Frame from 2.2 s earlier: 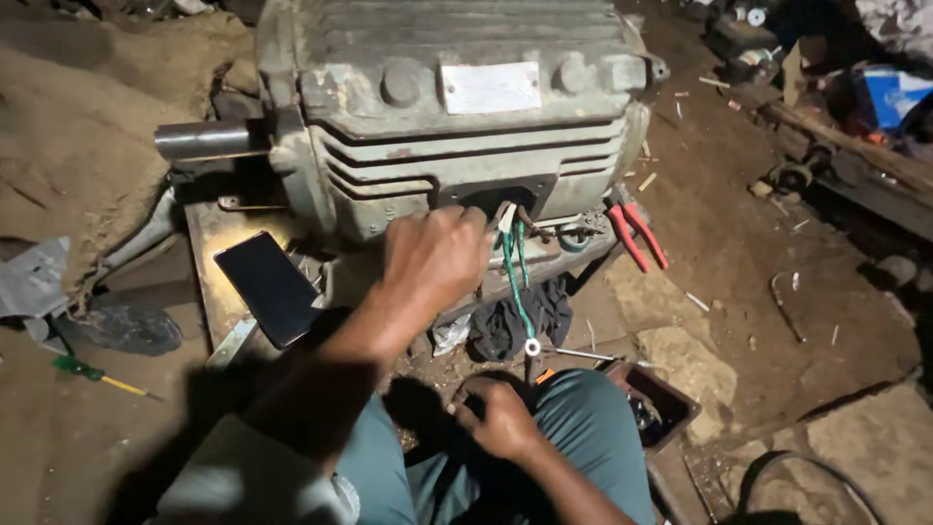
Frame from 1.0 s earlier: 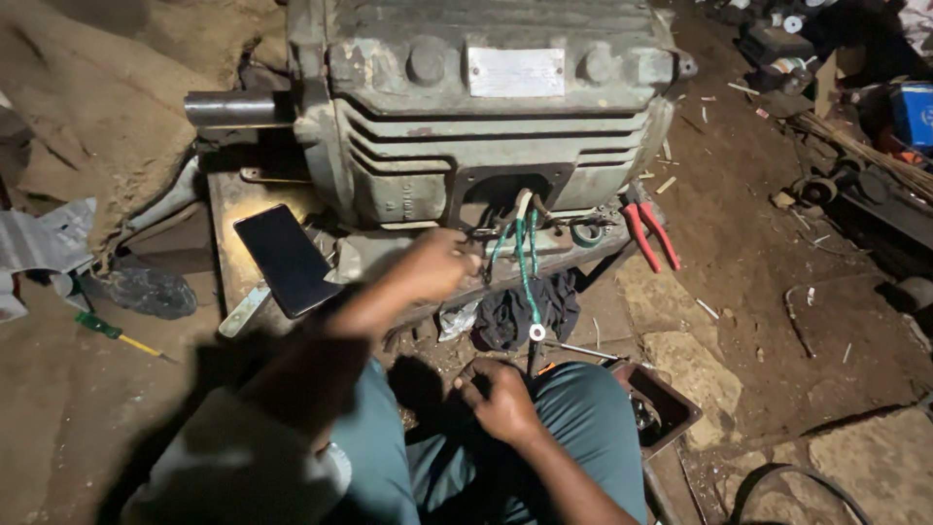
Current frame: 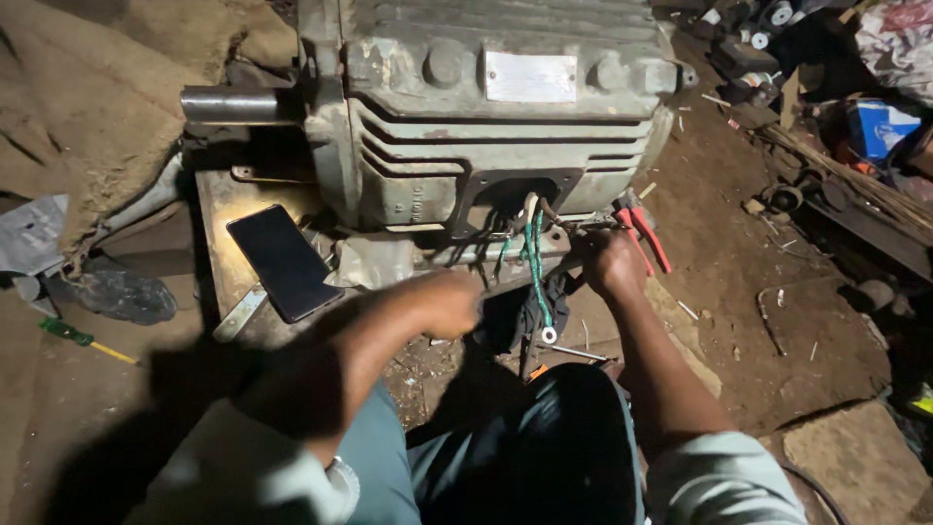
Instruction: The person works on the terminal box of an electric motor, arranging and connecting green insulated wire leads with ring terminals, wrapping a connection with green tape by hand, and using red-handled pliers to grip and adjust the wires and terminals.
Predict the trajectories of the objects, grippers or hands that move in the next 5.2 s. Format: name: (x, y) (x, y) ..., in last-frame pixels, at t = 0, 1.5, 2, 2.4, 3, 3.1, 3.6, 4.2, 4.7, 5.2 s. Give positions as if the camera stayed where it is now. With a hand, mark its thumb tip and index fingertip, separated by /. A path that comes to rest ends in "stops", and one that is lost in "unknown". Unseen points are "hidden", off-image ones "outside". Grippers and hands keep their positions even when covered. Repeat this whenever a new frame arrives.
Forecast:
green tape roll: (588, 241) (529, 322) (524, 265) (503, 273) (474, 259) (478, 248) (466, 240) (466, 239) (483, 252) (489, 192)
short motor wire lead: (493, 238) (484, 234) (484, 235) (477, 213) (460, 207) (461, 210) (454, 217) (450, 219) (453, 228) hidden
left hand: (460, 314)/(458, 315) (471, 226)/(468, 216) (486, 235)/(472, 216) (470, 211)/(472, 229) (441, 210)/(442, 203) (439, 214)/(441, 209) (435, 226)/(444, 200) (447, 217)/(453, 205) (439, 222)/(461, 207) (444, 231)/(453, 217)
right hand: (576, 241)/(581, 237) (527, 345)/(526, 333) (494, 291)/(501, 276) (487, 288)/(489, 290) (473, 270)/(468, 268) (474, 259)/(465, 261) (465, 246)/(454, 237) (464, 251)/(462, 236) (484, 276)/(484, 262) (498, 165)/(514, 173)

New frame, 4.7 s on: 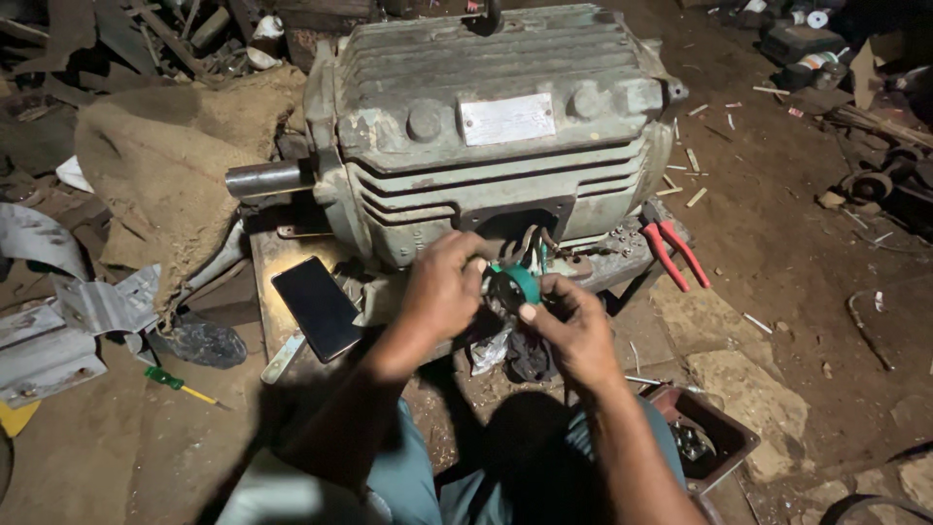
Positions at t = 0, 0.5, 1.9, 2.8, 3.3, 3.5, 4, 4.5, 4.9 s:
green tape roll: (513, 289) (506, 232) (516, 282) (503, 226) (510, 256) (508, 261) (501, 268) (502, 235) (478, 249)
left hand: (476, 262)/(495, 247) (479, 271)/(486, 257) (485, 259)/(495, 239) (490, 260)/(502, 254) (494, 255)/(493, 256) (491, 256)/(493, 254) (481, 249)/(480, 242) (476, 269)/(486, 252) (491, 279)/(460, 244)
right hand: (524, 311)/(524, 296) (524, 204)/(541, 210) (515, 315)/(516, 283) (518, 218)/(534, 208) (532, 263)/(537, 252) (502, 288)/(515, 266) (495, 287)/(505, 275) (499, 246)/(519, 218) (512, 237)/(511, 228)

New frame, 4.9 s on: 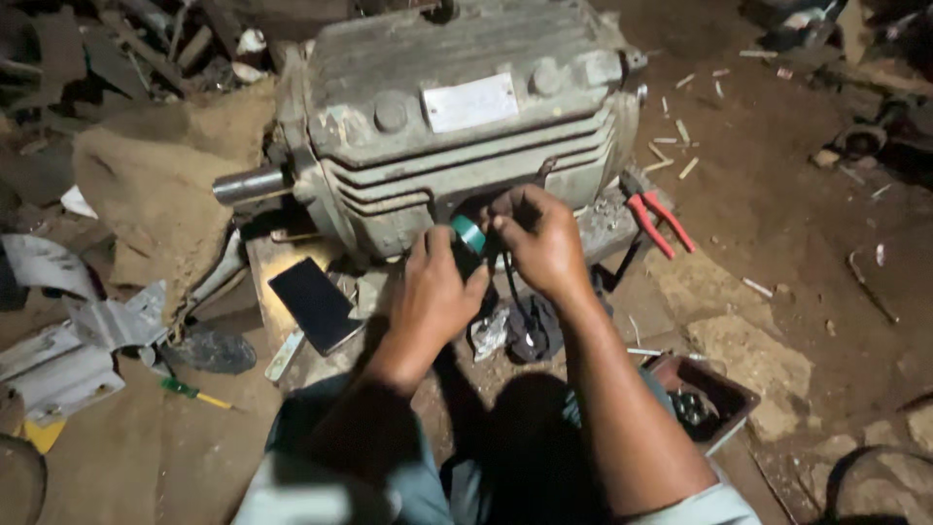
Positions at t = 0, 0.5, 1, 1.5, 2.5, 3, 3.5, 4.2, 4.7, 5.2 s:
green tape roll: (466, 236) (462, 244) (467, 238) (454, 247) (476, 226) (478, 240) (491, 245) (472, 240) (488, 251) (460, 216)
short motor wire lead: hidden hidden (501, 252) (501, 257) (499, 242) (480, 245) (459, 248) (458, 245) stops
left hand: (482, 265)/(448, 232) (462, 243)/(441, 236) (482, 235)/(448, 233) (465, 242)/(426, 239) (463, 198)/(443, 207) (470, 228)/(468, 218) (459, 255)/(463, 237) (454, 241)/(451, 238) (445, 245)/(440, 236) (462, 261)/(463, 234)
right hand: (499, 221)/(498, 212) (508, 257)/(510, 215) (501, 268)/(510, 237) (502, 276)/(513, 252) (479, 266)/(495, 243) (472, 262)/(477, 242) (501, 267)/(500, 251) (480, 254)/(501, 243) (488, 262)/(498, 253) (462, 196)/(474, 181)

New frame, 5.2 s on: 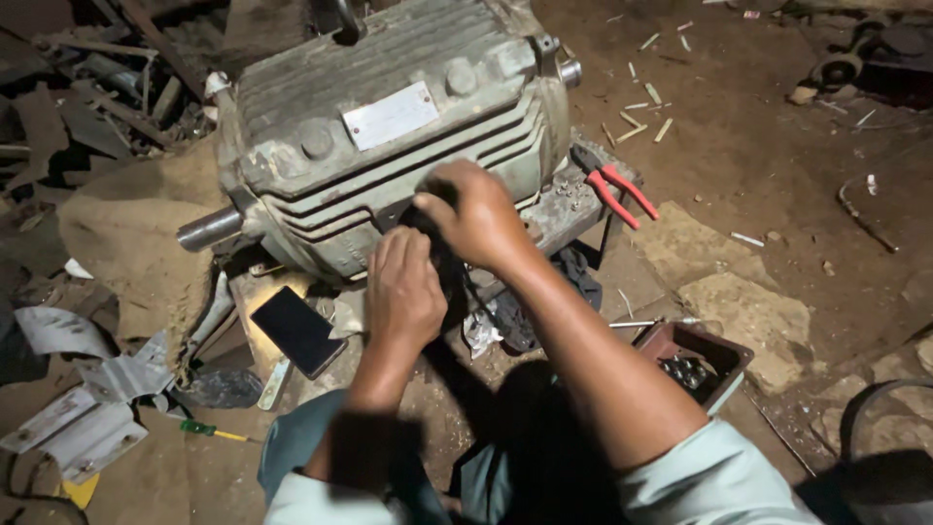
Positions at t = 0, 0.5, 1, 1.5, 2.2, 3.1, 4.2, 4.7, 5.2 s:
green tape roll: (420, 219) (442, 243) (465, 250) (431, 217) (455, 242) (450, 232) (454, 231) (464, 232) (463, 207)
short motor wire lead: (423, 244) (422, 244) hidden hidden (433, 233) hidden (435, 222) hidden hidden
left hand: (430, 262)/(426, 236) (419, 251)/(417, 237) (429, 253)/(439, 232) (452, 253)/(447, 248) (430, 234)/(428, 233) (434, 224)/(434, 224) (433, 226)/(434, 223) (444, 223)/(439, 214) (455, 256)/(447, 238)
right hand: (417, 199)/(428, 182) (444, 267)/(454, 243) (468, 273)/(478, 242) (449, 195)/(471, 188) (463, 249)/(480, 234) (446, 259)/(458, 232) (455, 253)/(476, 221) (464, 256)/(474, 230) (460, 212)/(475, 188)

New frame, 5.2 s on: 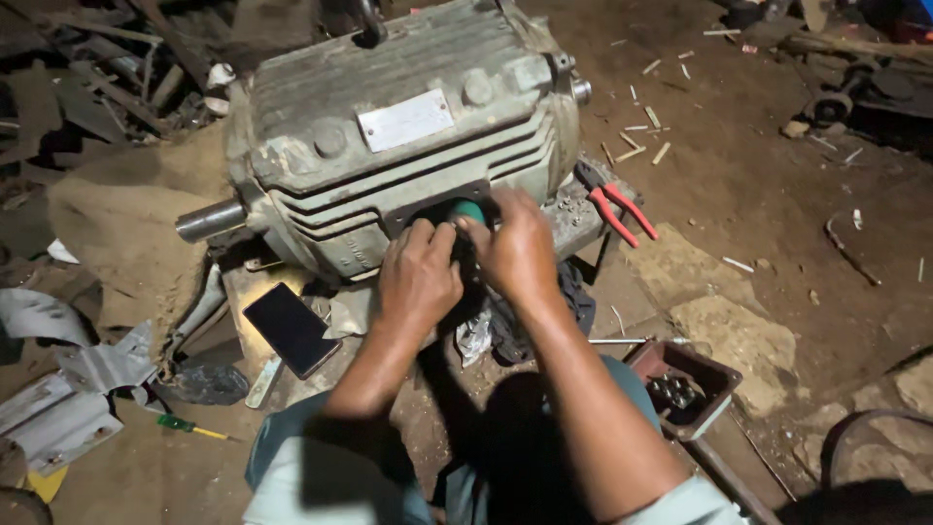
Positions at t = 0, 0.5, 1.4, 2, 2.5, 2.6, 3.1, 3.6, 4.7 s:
green tape roll: (466, 216) (460, 241) (469, 245) (482, 218) (467, 208) (467, 206) (452, 227) (470, 242) (521, 241)
short motor wire lead: hidden hidden (450, 236) hidden hidden hidden hidden hidden (494, 241)
left hand: (455, 265)/(448, 246) (448, 215)/(445, 245) (446, 237)/(440, 239) (464, 250)/(462, 242) (461, 254)/(461, 249) (463, 253)/(465, 247) (480, 229)/(465, 242) (450, 232)/(444, 232) (493, 230)/(489, 239)
right hand: (463, 220)/(479, 199) (459, 264)/(479, 232) (471, 249)/(493, 238) (466, 212)/(500, 197) (487, 215)/(493, 204) (488, 218)/(492, 204) (486, 274)/(487, 255) (473, 248)/(480, 255) (525, 241)/(516, 235)

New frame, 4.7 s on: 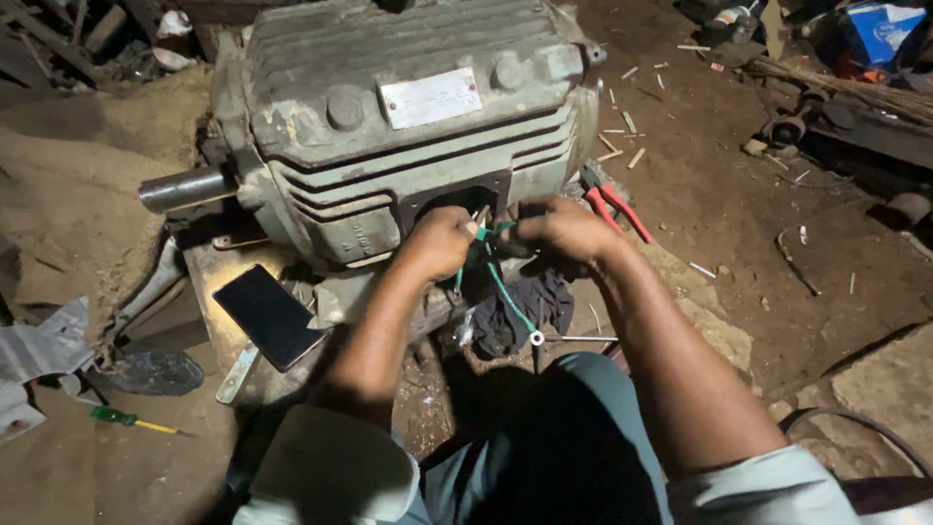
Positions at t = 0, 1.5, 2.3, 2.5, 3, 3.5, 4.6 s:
green tape roll: (509, 233) (500, 378) (479, 396) (481, 395) (477, 390) (480, 389) (570, 292)
short motor wire lead: (480, 232) (477, 224) (440, 236) (462, 205) (431, 225) stops
long green wire lead with ring terminal: (504, 289) (504, 289) (504, 289) (504, 289) (504, 289) (504, 289) (469, 267)
left hand: (479, 221)/(473, 229) (464, 229)/(455, 232) (422, 243)/(422, 239) (435, 208)/(429, 219) (420, 297)/(380, 282) (457, 254)/(446, 231) (485, 247)/(509, 273)
right hand: (513, 234)/(502, 227) (503, 379)/(488, 369) (481, 403)/(467, 393) (484, 402)/(470, 394) (479, 395)/(467, 382) (481, 395)/(470, 387) (559, 300)/(573, 275)

